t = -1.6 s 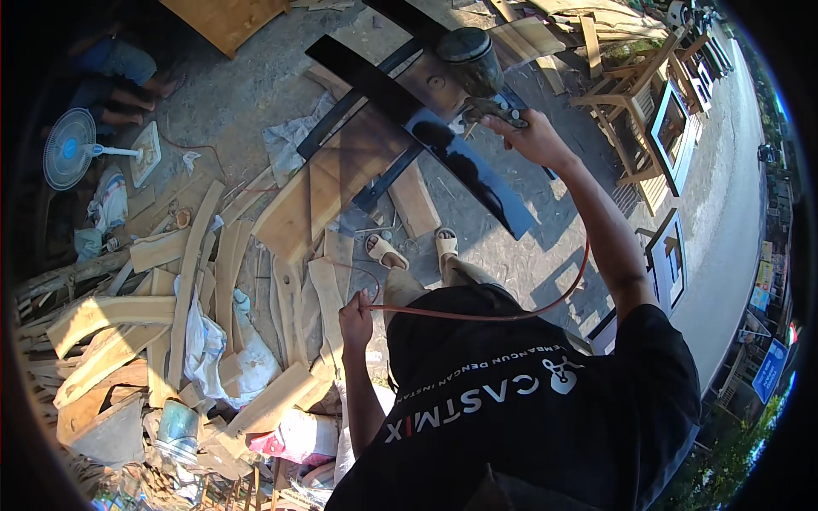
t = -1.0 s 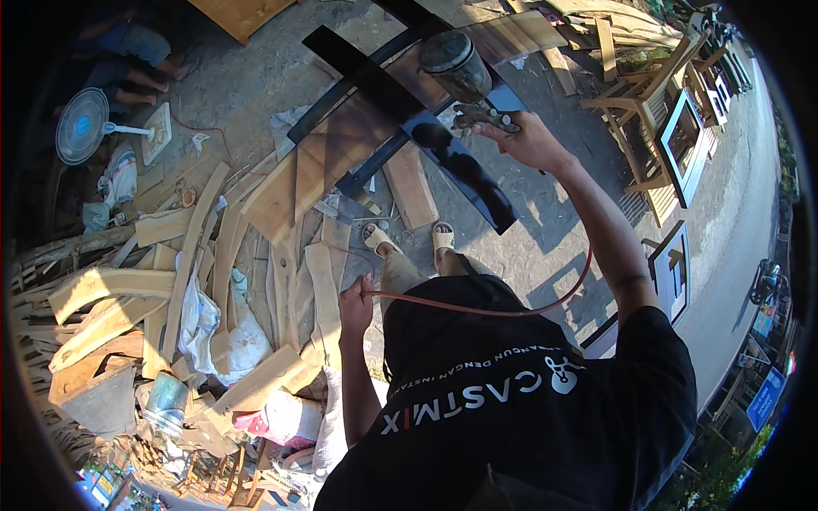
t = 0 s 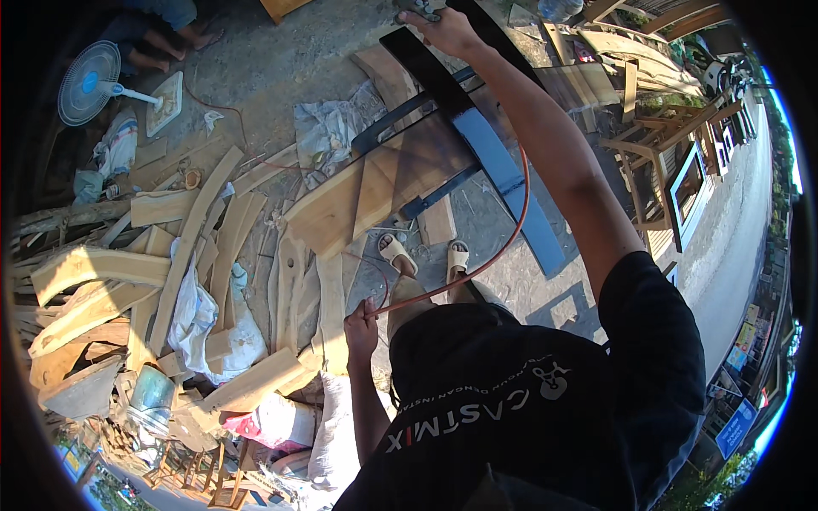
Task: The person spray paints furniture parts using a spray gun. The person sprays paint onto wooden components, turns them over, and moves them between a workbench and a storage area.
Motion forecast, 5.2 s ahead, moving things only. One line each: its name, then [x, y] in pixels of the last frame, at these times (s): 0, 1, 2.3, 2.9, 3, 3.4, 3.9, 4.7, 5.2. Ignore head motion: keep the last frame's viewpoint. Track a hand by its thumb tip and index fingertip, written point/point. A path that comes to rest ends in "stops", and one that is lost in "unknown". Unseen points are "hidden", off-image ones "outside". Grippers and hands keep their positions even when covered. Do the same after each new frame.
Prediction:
paint spray gun with cup: [419, 8] [453, 10] [600, 206] [609, 286] [608, 287] [586, 214] [635, 245] [639, 155] [666, 244]
red air hose: [486, 266] [476, 276] [526, 368] [524, 394] [524, 398] [524, 374] [533, 354] [564, 323] [496, 315]
left hand: [369, 303]/[370, 311] [354, 297]/[354, 307] [447, 314]/[436, 326] [439, 354]/[432, 362] [440, 361]/[433, 369] [450, 366]/[444, 373] [477, 345]/[472, 354] [489, 342]/[485, 352] [475, 327]/[465, 328]
right hand: [393, 24]/[415, 26] [440, 25]/[460, 46] [595, 246]/[588, 240] [601, 315]/[598, 310] [599, 316]/[596, 311] [574, 255]/[569, 233] [628, 270]/[623, 265] [632, 182]/[623, 183] [656, 256]/[642, 258]

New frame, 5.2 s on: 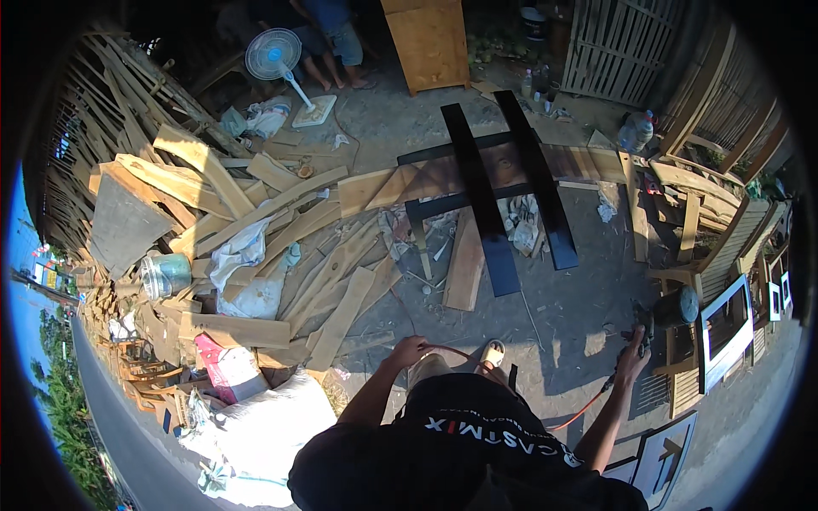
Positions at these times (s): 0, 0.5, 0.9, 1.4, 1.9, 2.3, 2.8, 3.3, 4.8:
paint spray gun with cup: [657, 317] [617, 429] outside [652, 479] [725, 312] [700, 246] [666, 216] [653, 217] hidden
red air hose: [458, 351] [457, 442] [432, 451] [530, 424] [637, 344] [668, 287] [640, 254] [625, 248] [547, 324]
left hand: [433, 348]/[425, 346] [391, 336]/[391, 331] [390, 330]/[387, 333] [457, 356]/[451, 363] [498, 370]/[495, 379] [580, 288]/[576, 297] [631, 271]/[612, 266] [632, 259]/[612, 252] [543, 316]/[535, 305]
right hand: [642, 327]/[628, 335] [595, 427]/[590, 421] [536, 504]/[524, 491] [638, 468]/[633, 462] [708, 316]/[704, 315] [686, 251]/[683, 254] [655, 214]/[654, 217] [644, 214]/[642, 216] [495, 80]/[495, 85]

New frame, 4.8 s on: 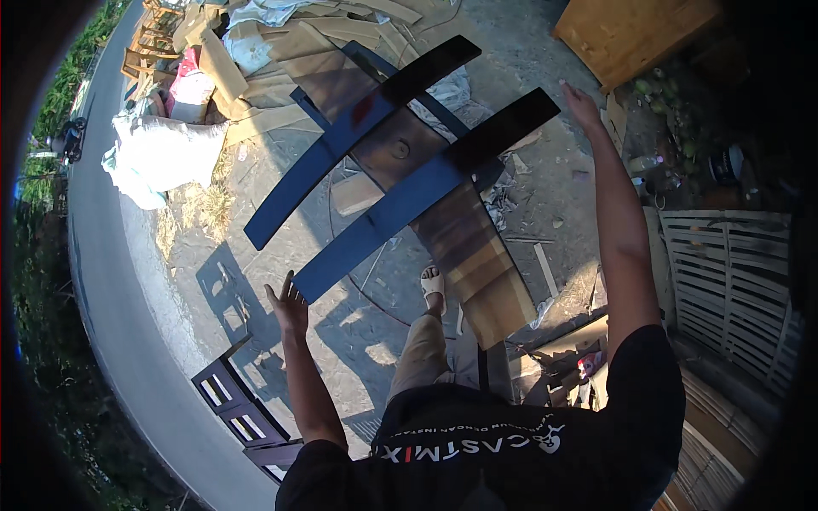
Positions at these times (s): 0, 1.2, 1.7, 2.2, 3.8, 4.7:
long dark painted slat: [422, 189] [226, 261] [140, 271] [100, 215] [113, 142] [106, 153]
left hand: [267, 283]/[293, 271] [172, 322]/[192, 311] [126, 324]/[143, 316] [96, 267]/[108, 261] [105, 174]/[112, 175] [153, 182]/[154, 182]
right hand: [564, 82]/[568, 90] [391, 27]/[409, 49] [183, 128]/[201, 128] [124, 122]/[138, 117] [144, 88]/[155, 88] [162, 279]/[171, 277]

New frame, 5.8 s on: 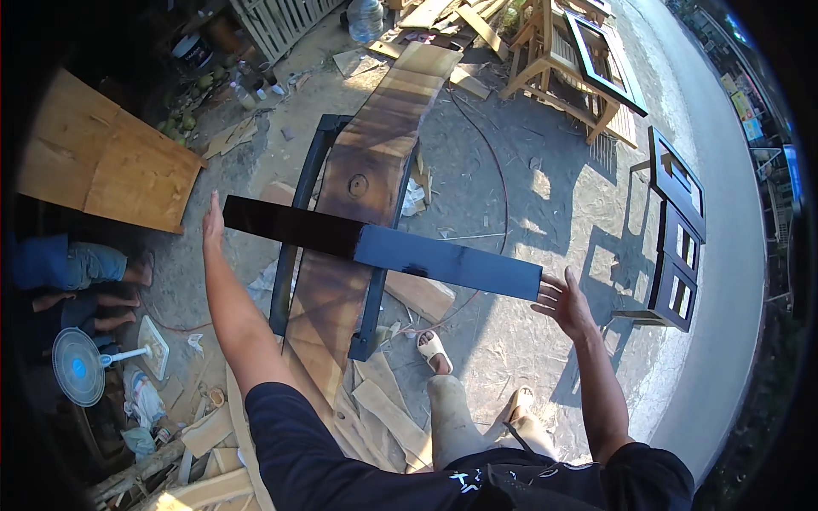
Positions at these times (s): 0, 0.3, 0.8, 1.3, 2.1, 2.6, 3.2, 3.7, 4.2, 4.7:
long dark painted slat: [377, 245] [381, 253] [553, 303] [689, 391] [674, 464] [649, 504] outside outside outside outside
left hand: [213, 193]/[215, 206] [210, 190]/[226, 205] [255, 159]/[284, 173] [680, 254]/[665, 261] [719, 396]/[709, 399] [698, 452]/[690, 450] [670, 506]/[663, 504] outside outside outside
right hand: [570, 268]/[538, 278] [552, 268]/[523, 282] [662, 323]/[632, 327] [699, 447]/[683, 440] outside outside outside outside outside outside

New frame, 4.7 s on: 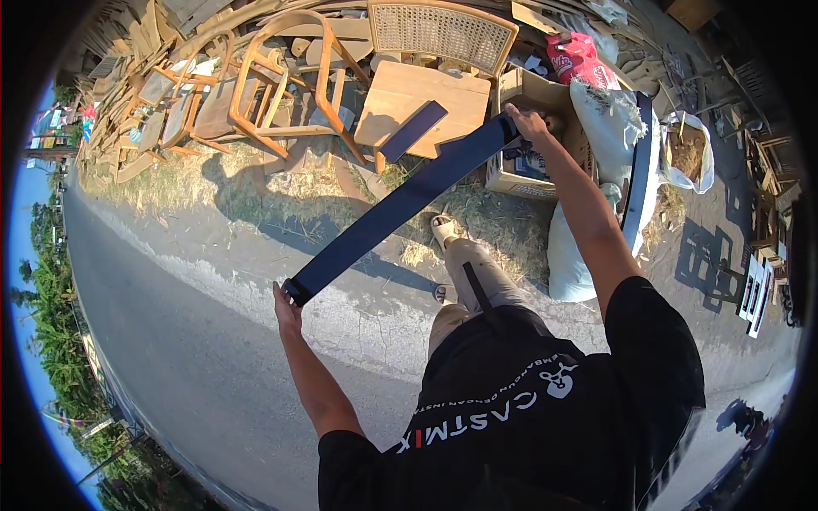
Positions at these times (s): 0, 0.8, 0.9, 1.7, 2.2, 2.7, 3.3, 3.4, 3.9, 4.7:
long dark painted slat: [403, 204] [373, 119] [368, 123] [391, 101] [391, 101] [391, 101] [391, 101] [391, 101] [391, 101] hidden
left hand: [272, 283]/[287, 280] [285, 188]/[297, 193] [282, 190]/[294, 194] [291, 206]/[298, 219] [362, 205]/[357, 211] [573, 299]/[577, 306] [673, 458]/[668, 459] [679, 404]/[675, 403] [692, 289]/[680, 292] [650, 288]/[644, 287]
right hand: [506, 105]/[515, 114] [462, 72]/[464, 79] [463, 78]/[462, 83] [461, 110]/[474, 114] [451, 323]/[456, 335] [530, 294]/[528, 300] [514, 372]/[507, 371] [504, 374]/[495, 372] [569, 372]/[562, 373] [656, 385]/[651, 386]

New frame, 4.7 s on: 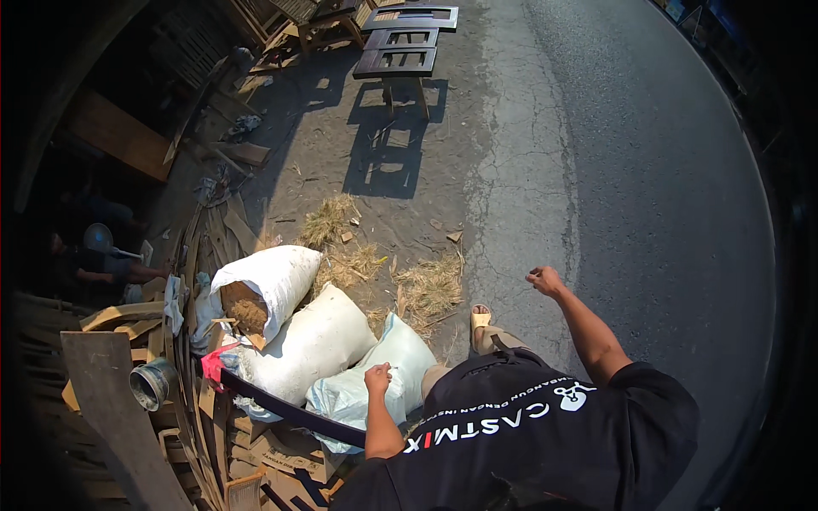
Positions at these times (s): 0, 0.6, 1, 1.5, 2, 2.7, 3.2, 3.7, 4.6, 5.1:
left hand: [388, 363]/[390, 367] [393, 286]/[394, 300] [323, 128]/[327, 134] [332, 161]/[335, 165] [276, 104]/[279, 107] [288, 61]/[287, 66] [286, 46]/[287, 50] [282, 49]/[281, 54] [289, 33]/[289, 38] [290, 37]/[291, 42]
right hand: [527, 278]/[531, 275] [512, 233]/[516, 236] [488, 174]/[493, 179] [400, 73]/[407, 74] [357, 59]/[366, 63] [367, 25]/[377, 22] [368, 20]/[379, 19] [352, 11]/[362, 8] stops

